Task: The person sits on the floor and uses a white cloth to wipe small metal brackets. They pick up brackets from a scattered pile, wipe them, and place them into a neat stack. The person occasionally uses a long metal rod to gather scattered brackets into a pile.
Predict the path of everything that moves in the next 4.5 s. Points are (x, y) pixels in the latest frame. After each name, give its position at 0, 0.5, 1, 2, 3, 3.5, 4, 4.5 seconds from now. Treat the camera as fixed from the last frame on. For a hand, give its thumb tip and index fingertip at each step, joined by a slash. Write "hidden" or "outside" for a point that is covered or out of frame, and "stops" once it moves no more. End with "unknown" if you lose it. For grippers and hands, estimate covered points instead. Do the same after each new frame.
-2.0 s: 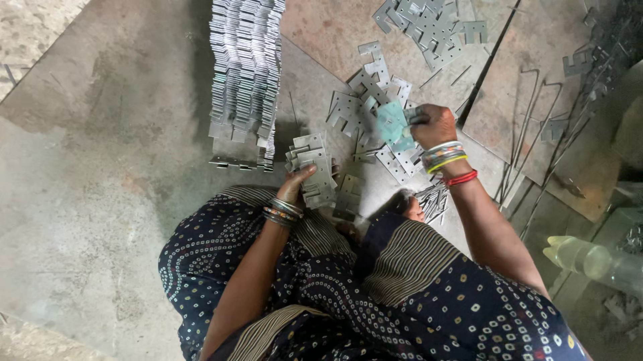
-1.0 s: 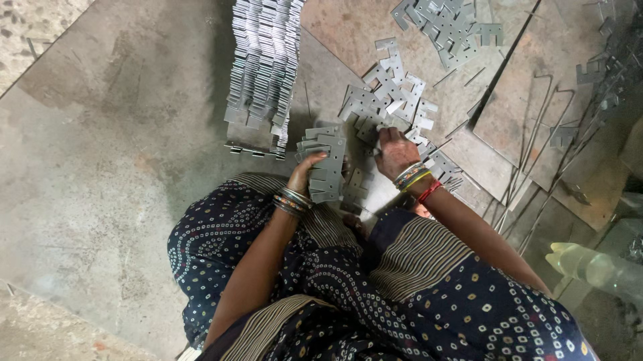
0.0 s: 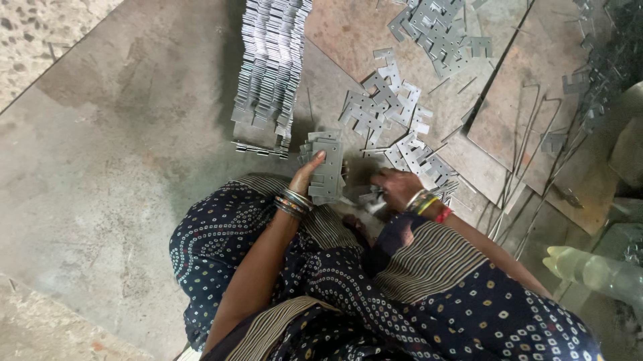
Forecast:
bundle of E-shaped metal brackets: (325, 166) (328, 165) (319, 136) (348, 161) (343, 160) (345, 166) (340, 166) (336, 168)
long row of stacked metal brackets: (271, 58) (271, 58) (271, 58) (271, 58) (271, 58) (271, 58) (271, 58) (262, 9)
left hand: (321, 152)/(335, 156) (323, 155)/(332, 156) (326, 156)/(329, 154) (332, 136)/(326, 125) (319, 131)/(332, 121) (328, 134)/(334, 126) (344, 148)/(336, 135) (244, 108)/(217, 73)
right hand: (381, 188)/(369, 177) (366, 170)/(352, 161) (381, 160)/(376, 140) (366, 182)/(369, 152) (339, 184)/(368, 143) (350, 185)/(366, 146) (346, 189)/(352, 152) (344, 189)/(347, 149)

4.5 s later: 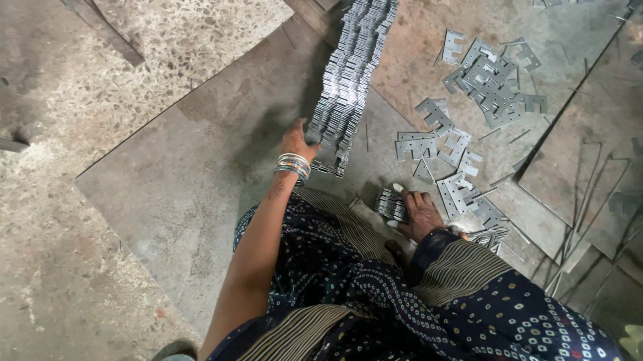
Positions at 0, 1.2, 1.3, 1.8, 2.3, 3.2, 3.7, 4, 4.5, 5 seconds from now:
bundle of E-shaped metal brackets: (392, 206) (379, 180) (352, 158) (338, 138) (343, 143) hidden hidden hidden hidden hidden
bundle of E-shaped metal brackets: hidden hidden hidden hidden hidden hidden hidden hidden (421, 168) (406, 196)
long row of stacked metal brackets: (350, 70) (368, 52) (366, 52) (368, 62) (360, 66) (350, 90) stops
left hand: (319, 145)/(303, 116) (336, 104)/(341, 94) (333, 108)/(340, 96) (338, 108)/(328, 94) (325, 111)/(317, 106) (328, 100)/(314, 99) (428, 175)/(425, 164) (422, 166)/(424, 161) (420, 185)/(414, 157) (409, 194)/(408, 186)
right hand: (397, 226)/(404, 190) (379, 187)/(389, 168) (354, 181)/(369, 151) (329, 162)/(338, 130) (338, 169)/(378, 130) (392, 184)/(417, 152) (498, 227)/(507, 217) (467, 224)/(479, 209) (486, 218)/(487, 208) (456, 217)/(471, 208)

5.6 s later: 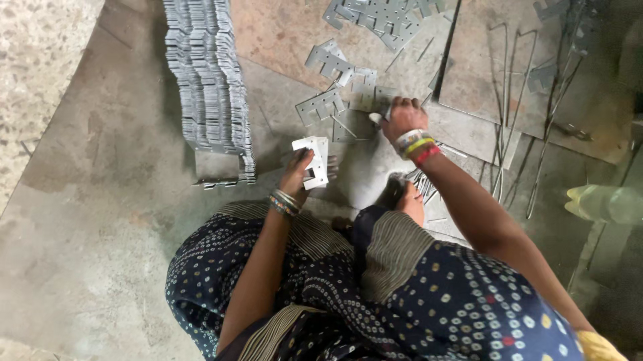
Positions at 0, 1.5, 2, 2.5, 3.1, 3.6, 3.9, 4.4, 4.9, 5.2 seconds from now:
bundle of E-shaped metal brackets: (314, 161) (313, 175) (295, 176) (297, 173) (294, 174) (309, 175) (303, 177) (292, 175) (290, 181) (295, 182)
left hand: (311, 151)/(320, 145) (302, 155)/(319, 159) (261, 158)/(300, 157) (257, 158)/(300, 149) (264, 156)/(297, 151) (278, 154)/(305, 158) (284, 159)/(308, 166) (292, 165)/(296, 162) (286, 165)/(289, 158) (291, 165)/(303, 160)
right hand: (374, 119)/(395, 104) (356, 148)/(355, 127) (330, 117)/(315, 111) (335, 142)/(352, 122) (362, 147)/(355, 127) (360, 151)/(345, 148) (355, 102)/(355, 83) (349, 118)/(348, 102) (343, 135)/(344, 108) (347, 142)/(345, 117)

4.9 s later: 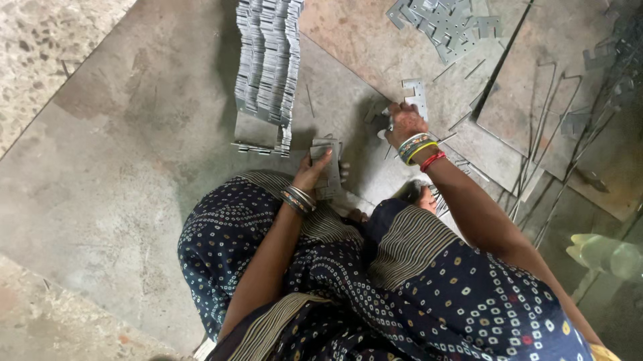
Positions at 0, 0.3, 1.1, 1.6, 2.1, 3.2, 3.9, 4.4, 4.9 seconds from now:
bundle of E-shaped metal brackets: (327, 167) (334, 169) (330, 166) (331, 166) (324, 161) (318, 164) (323, 162) (336, 162) (381, 155)
left hand: (328, 151)/(329, 145) (335, 152)/(344, 150) (306, 139)/(342, 152) (309, 139)/(343, 148) (307, 139)/(328, 144) (309, 146)/(318, 146) (309, 145)/(325, 148) (344, 155)/(343, 151) (362, 157)/(365, 149)
right hand: (385, 134)/(392, 107) (388, 142)/(391, 116) (384, 136)/(387, 113) (410, 105)/(439, 84) (416, 110)/(439, 96) (374, 160)/(402, 132) (405, 150)/(410, 143) (422, 149)/(417, 121) (388, 170)/(396, 135)

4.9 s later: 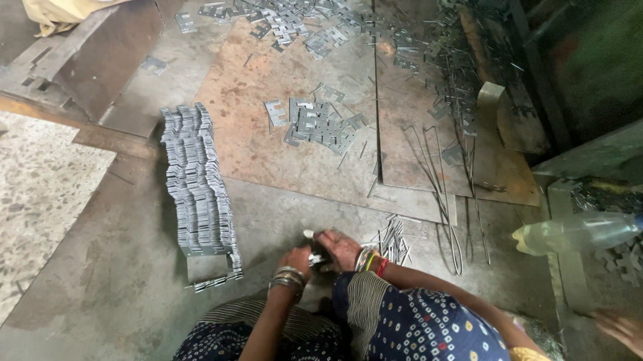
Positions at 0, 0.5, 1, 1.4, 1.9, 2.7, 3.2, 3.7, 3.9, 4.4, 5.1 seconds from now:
bundle of E-shaped metal brackets: (318, 257) (295, 263) (297, 267) (292, 266) (215, 272) (210, 277) hidden hidden hidden hidden hidden
long row of stacked metal brackets: (196, 180) (196, 180) (196, 180) (196, 180) (196, 180) (188, 199) stops
long thin hooked metal rod: (474, 199) (474, 199) (474, 199) (474, 199) (474, 199) (474, 199) (474, 199) (478, 202) (472, 197) (490, 128) (468, 153)
left hand: (306, 265)/(306, 256) (272, 247)/(278, 235) (267, 260)/(275, 244) (259, 268)/(250, 257) (154, 297)/(147, 281) (183, 271)/(171, 260) (189, 265)/(157, 265) (198, 260)/(153, 263) (196, 259)/(152, 263) (199, 254)/(153, 256) (198, 259)/(147, 268)
right hand: (327, 267)/(318, 237) (313, 274)/(306, 245) (304, 277)/(298, 243) (307, 267)/(300, 253) (239, 276)/(233, 257) (236, 284)/(238, 245) (440, 230)/(448, 225) (480, 265)/(491, 261) (471, 254)/(482, 249) (481, 202)/(484, 195) (468, 236)/(468, 213)

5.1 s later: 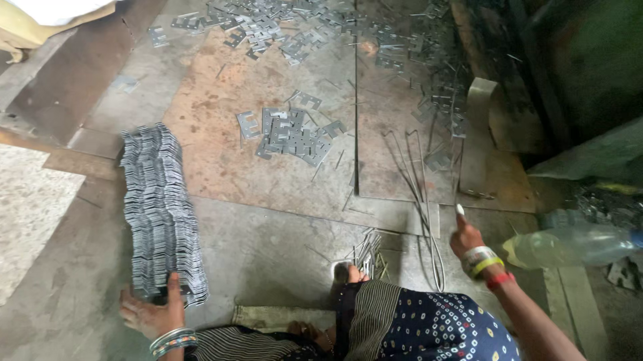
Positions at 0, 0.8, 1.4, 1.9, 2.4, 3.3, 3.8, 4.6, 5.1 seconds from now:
long thin hooked metal rod: (452, 145) (453, 64) (445, 140) (360, 81) (312, 46) (359, 62) (351, 138) (362, 150) (388, 120)
left hand: (178, 276)/(125, 290) (163, 278)/(118, 289) (182, 270)/(142, 267) (261, 298)/(243, 265) (257, 287)/(249, 267) (267, 283)/(257, 257) (279, 293)/(261, 253) (284, 286)/(270, 251) (278, 294)/(262, 262)
right hand: (457, 231)/(456, 207) (456, 111)/(457, 111) (492, 216)/(485, 196) (403, 121)/(396, 114) (358, 98)/(355, 95) (407, 103)/(402, 95) (439, 218)/(426, 198) (442, 222)/(429, 203) (439, 175)/(432, 161)

